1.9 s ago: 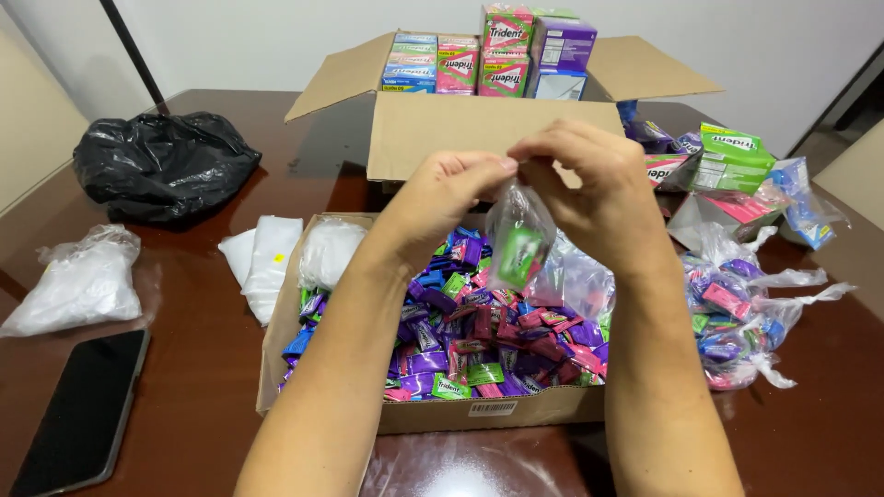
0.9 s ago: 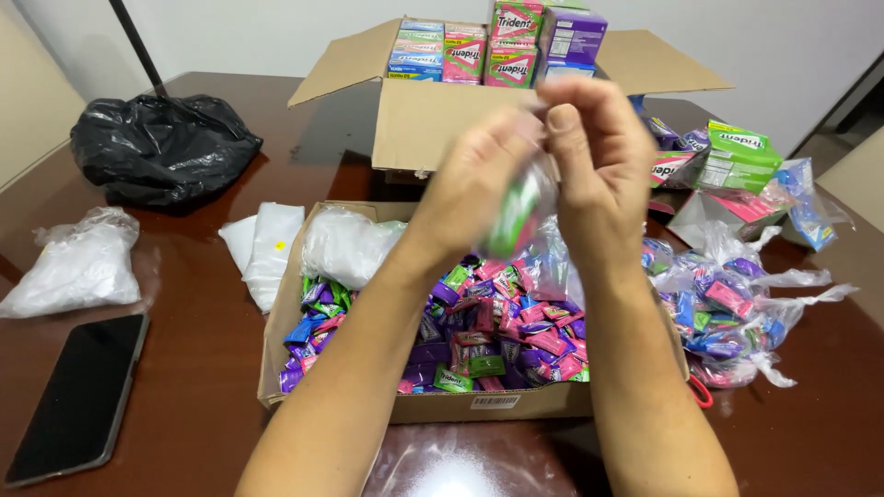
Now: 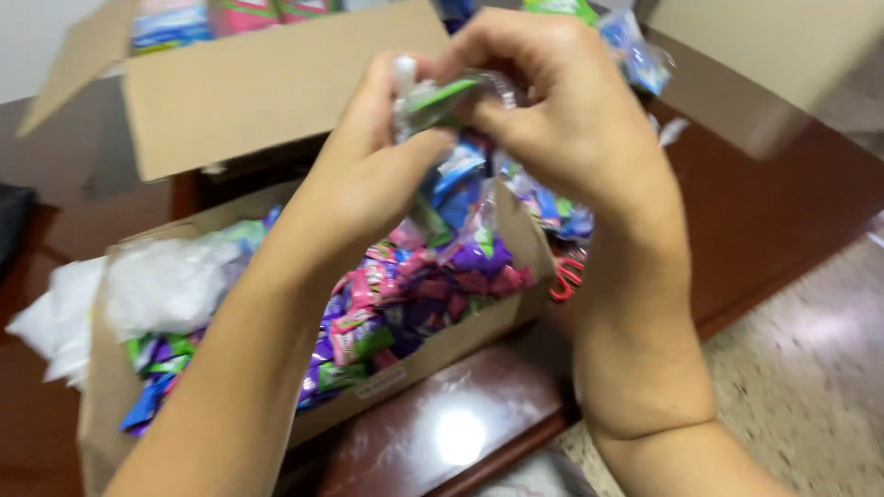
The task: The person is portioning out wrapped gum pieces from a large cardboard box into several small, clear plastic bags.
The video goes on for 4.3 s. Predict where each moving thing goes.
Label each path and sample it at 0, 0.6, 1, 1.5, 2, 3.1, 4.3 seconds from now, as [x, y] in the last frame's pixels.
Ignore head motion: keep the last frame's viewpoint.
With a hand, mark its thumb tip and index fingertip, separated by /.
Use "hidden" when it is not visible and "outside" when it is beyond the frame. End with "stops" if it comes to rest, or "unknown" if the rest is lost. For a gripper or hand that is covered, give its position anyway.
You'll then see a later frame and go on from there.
small clear plastic bag of gum: [445, 108] [552, 193] stops
small clear plastic bag: hidden hidden hidden [425, 200] [347, 222] [207, 265] [183, 247]
left hand: [445, 141]/[443, 86] [545, 178]/[546, 158] [462, 136]/[460, 138] [403, 222]/[400, 218] [339, 200]/[342, 207] [88, 203]/[137, 199] [166, 232]/[162, 149]
right hand: [458, 103]/[435, 87] [554, 174]/[545, 153] [463, 136]/[447, 118] [385, 185]/[366, 167] [369, 194]/[357, 189] [284, 229]/[273, 234] [236, 267]/[185, 259]

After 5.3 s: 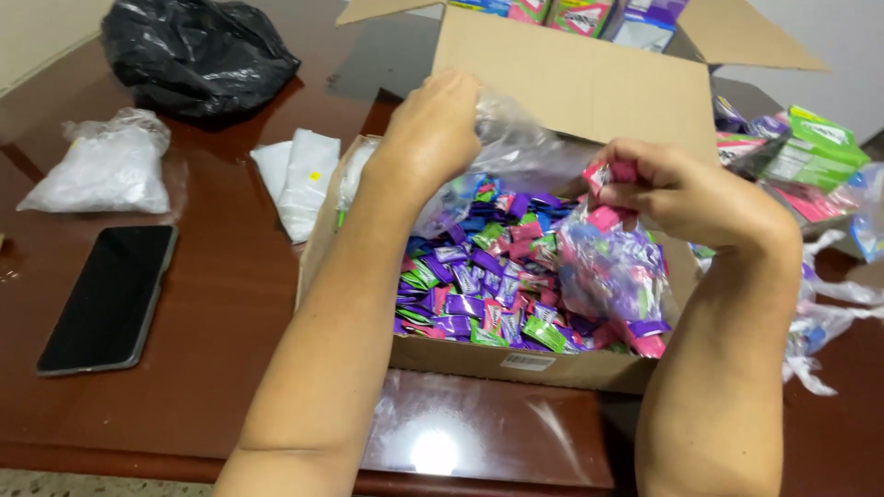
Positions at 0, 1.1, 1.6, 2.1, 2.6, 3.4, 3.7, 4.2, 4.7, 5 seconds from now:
small clear plastic bag: [508, 141] [502, 208] [538, 182] [532, 186] [545, 197] [490, 168] [496, 166] [511, 195] [500, 168] [498, 166]
pink wrapped gum pieces: [609, 174] [617, 103] [566, 128] [567, 141] [571, 146] [489, 211] stops
purple wrapped gum piece: hidden hidden hidden hidden hidden hidden [441, 264] [571, 120] hidden hidden
left hand: [437, 131]/[459, 129] [533, 155]/[523, 140] [497, 144]/[568, 127] [475, 156]/[527, 118] [490, 159]/[544, 120] [461, 113]/[493, 66] [450, 121]/[494, 70] [512, 148]/[545, 96] [458, 125]/[503, 77] [456, 122]/[497, 76]
right hand: [601, 193]/[599, 199] [598, 106]/[605, 99] [556, 138]/[551, 139] [568, 162]/[564, 150] [564, 161]/[556, 157] [524, 208]/[522, 201] [483, 288]/[463, 286] [558, 133]/[583, 116] [481, 309]/[479, 268] [504, 286]/[468, 280]

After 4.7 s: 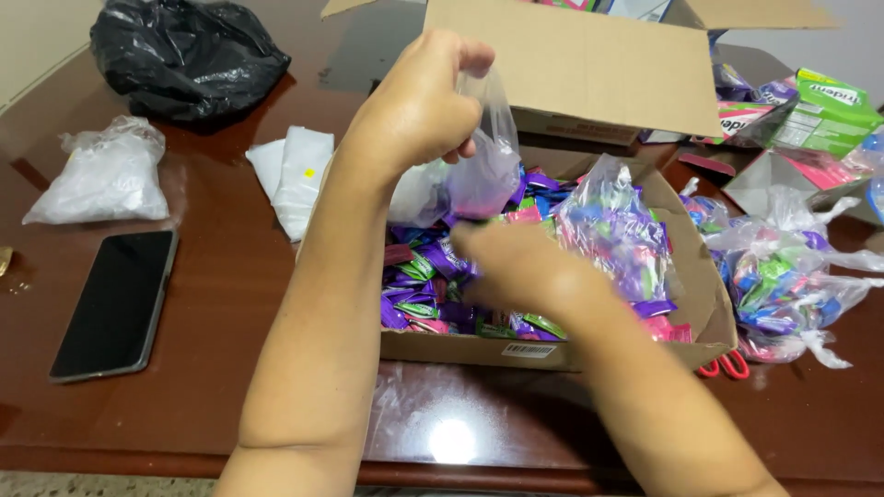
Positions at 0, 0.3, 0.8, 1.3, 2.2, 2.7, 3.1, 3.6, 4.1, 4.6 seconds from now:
small clear plastic bag: [486, 155] [484, 153] [507, 176] [480, 148] [520, 191] [507, 201] [511, 199] [507, 194] [485, 152] [483, 151]
pink wrapped gum pieces: [478, 200] [475, 199] [516, 223] [518, 225] [522, 229] [506, 243] [510, 241] [508, 233] hidden hidden
purple wrapped gum piece: hidden [445, 255] [511, 144] hidden hidden hidden hidden hidden hidden hidden
green wrapped gum pieces: hidden hidden hidden hidden [528, 141] [534, 134] [551, 98] [518, 114] hidden hidden
left hand: [439, 113]/[484, 60] [436, 110]/[478, 60] [465, 122]/[505, 75] [427, 105]/[469, 48] [500, 138]/[558, 106] [512, 144]/[525, 165] [532, 166]/[517, 162] [486, 134]/[553, 116] [436, 107]/[477, 57] [430, 108]/[478, 63]
right hand: [478, 299]/[474, 258] [500, 275]/[464, 270] [519, 116]/[535, 106] [435, 285]/[396, 269] [525, 150]/[529, 113] [563, 122]/[576, 105] [559, 101]/[590, 100] [528, 121]/[553, 119] [470, 302]/[462, 275] [499, 256]/[481, 264]

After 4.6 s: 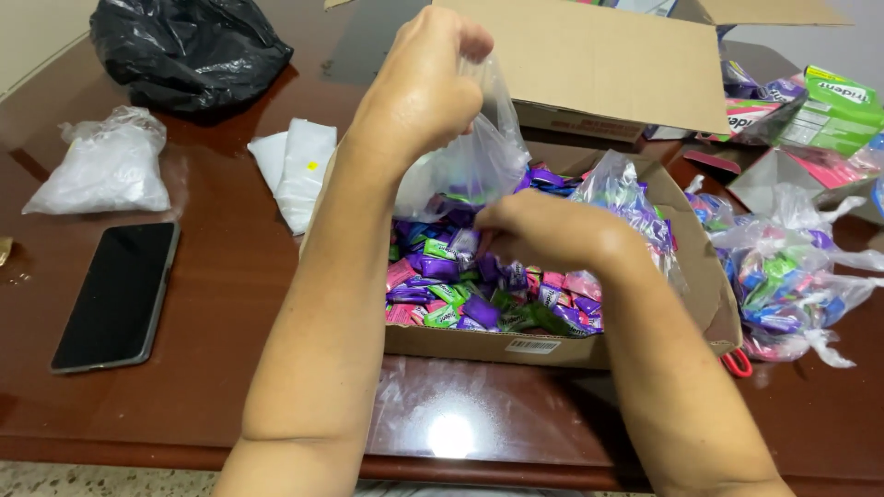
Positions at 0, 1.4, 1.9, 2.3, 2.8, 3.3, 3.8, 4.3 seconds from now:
small clear plastic bag: [489, 141] [487, 136] [489, 147] [501, 163] [493, 148] [496, 151] [536, 172] [509, 165]
purple wrapped gum piece: hidden hidden [447, 257] [527, 101] hidden hidden hidden hidden
green wrapped gum piece: hidden hidden hidden hidden hidden [547, 142] [578, 72] [497, 196]
left hand: [436, 96]/[486, 50] [448, 96]/[497, 53] [436, 94]/[490, 53] [484, 104]/[534, 64] [457, 86]/[502, 52] [462, 88]/[511, 53] [520, 122]/[573, 85] [477, 108]/[520, 59]
right hand: [503, 248]/[485, 256] [480, 192]/[479, 195] [469, 272]/[456, 255] [532, 112]/[518, 104] [460, 288]/[454, 274] [549, 166]/[532, 157] [565, 82]/[566, 72] [538, 137]/[528, 118]

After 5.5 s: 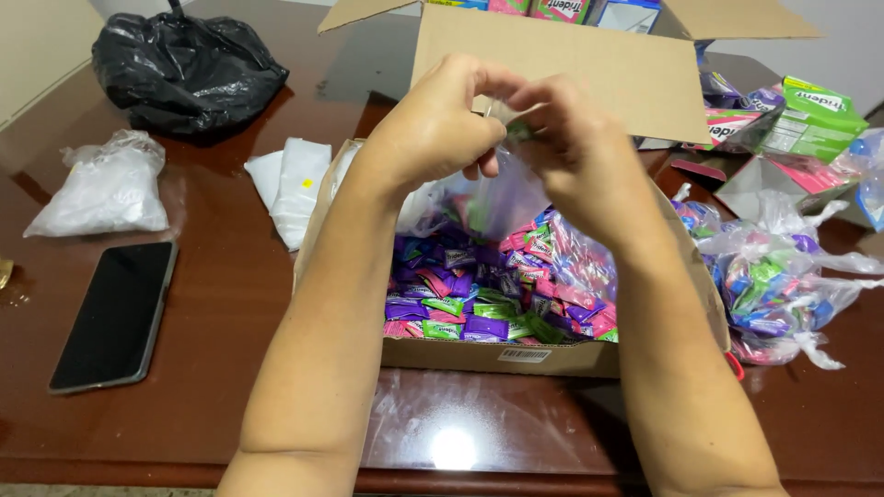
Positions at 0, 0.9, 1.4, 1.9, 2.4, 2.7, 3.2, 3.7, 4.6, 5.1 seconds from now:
small clear plastic bag: [501, 186] [494, 164] [494, 185] [489, 169] [488, 166] [490, 170] [495, 169] [493, 165] [483, 163] [490, 179]
blue wrapped gum piece: hidden hidden hidden hidden hidden hidden hidden [455, 258] [485, 191] [481, 213]
left hand: [475, 135]/[542, 105] [445, 122]/[487, 80] [461, 129]/[505, 82] [442, 122]/[487, 82] [437, 123]/[487, 82] [443, 123]/[490, 85] [448, 128]/[495, 86] [444, 124]/[493, 87] [446, 121]/[492, 83] [460, 131]/[506, 88]
right hand: [519, 146]/[513, 112] [518, 270]/[489, 281] [509, 155]/[508, 147] [488, 303]/[465, 299] [499, 306]/[499, 296] [495, 288]/[453, 280] [495, 312]/[482, 306] [492, 279]/[497, 268] [493, 198]/[493, 209] [524, 184]/[516, 180]

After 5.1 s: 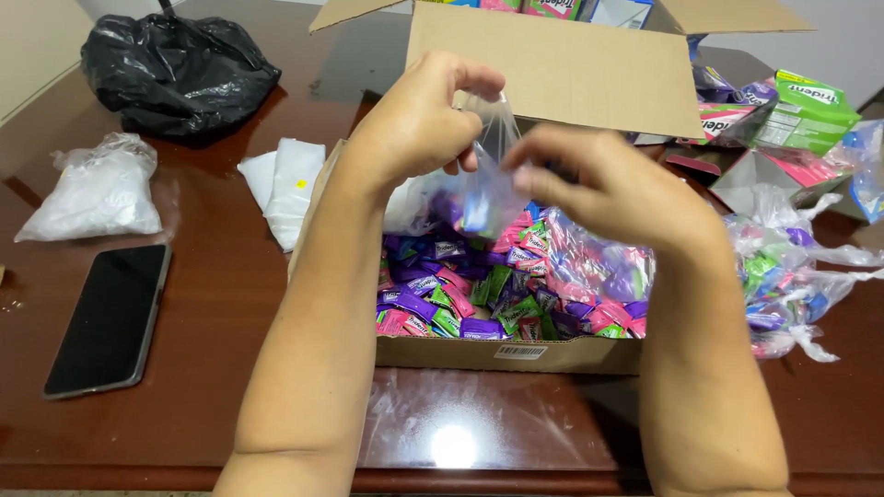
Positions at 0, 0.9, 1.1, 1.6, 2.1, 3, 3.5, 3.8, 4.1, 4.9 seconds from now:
small clear plastic bag: [483, 177] [521, 181] [526, 87] [543, 56] [506, 73] [550, 79] [576, 151] [571, 156] [568, 158] [556, 133]
left hand: [452, 129]/[498, 86] [531, 56]/[501, 128] [551, 52]/[581, 204] [568, 86]/[569, 89] [527, 62]/[545, 68] [534, 132]/[532, 131] [570, 104]/[586, 100] [559, 107]/[593, 77] [550, 111]/[596, 89] [559, 83]/[570, 108]
right hand: [517, 181]/[509, 177] [543, 129]/[532, 136] [574, 83]/[569, 113] [561, 96]/[574, 155] [607, 57]/[612, 123] [567, 149]/[567, 148] [588, 106]/[585, 124] [592, 108]/[615, 83] [587, 102]/[617, 74] [555, 116]/[565, 103]

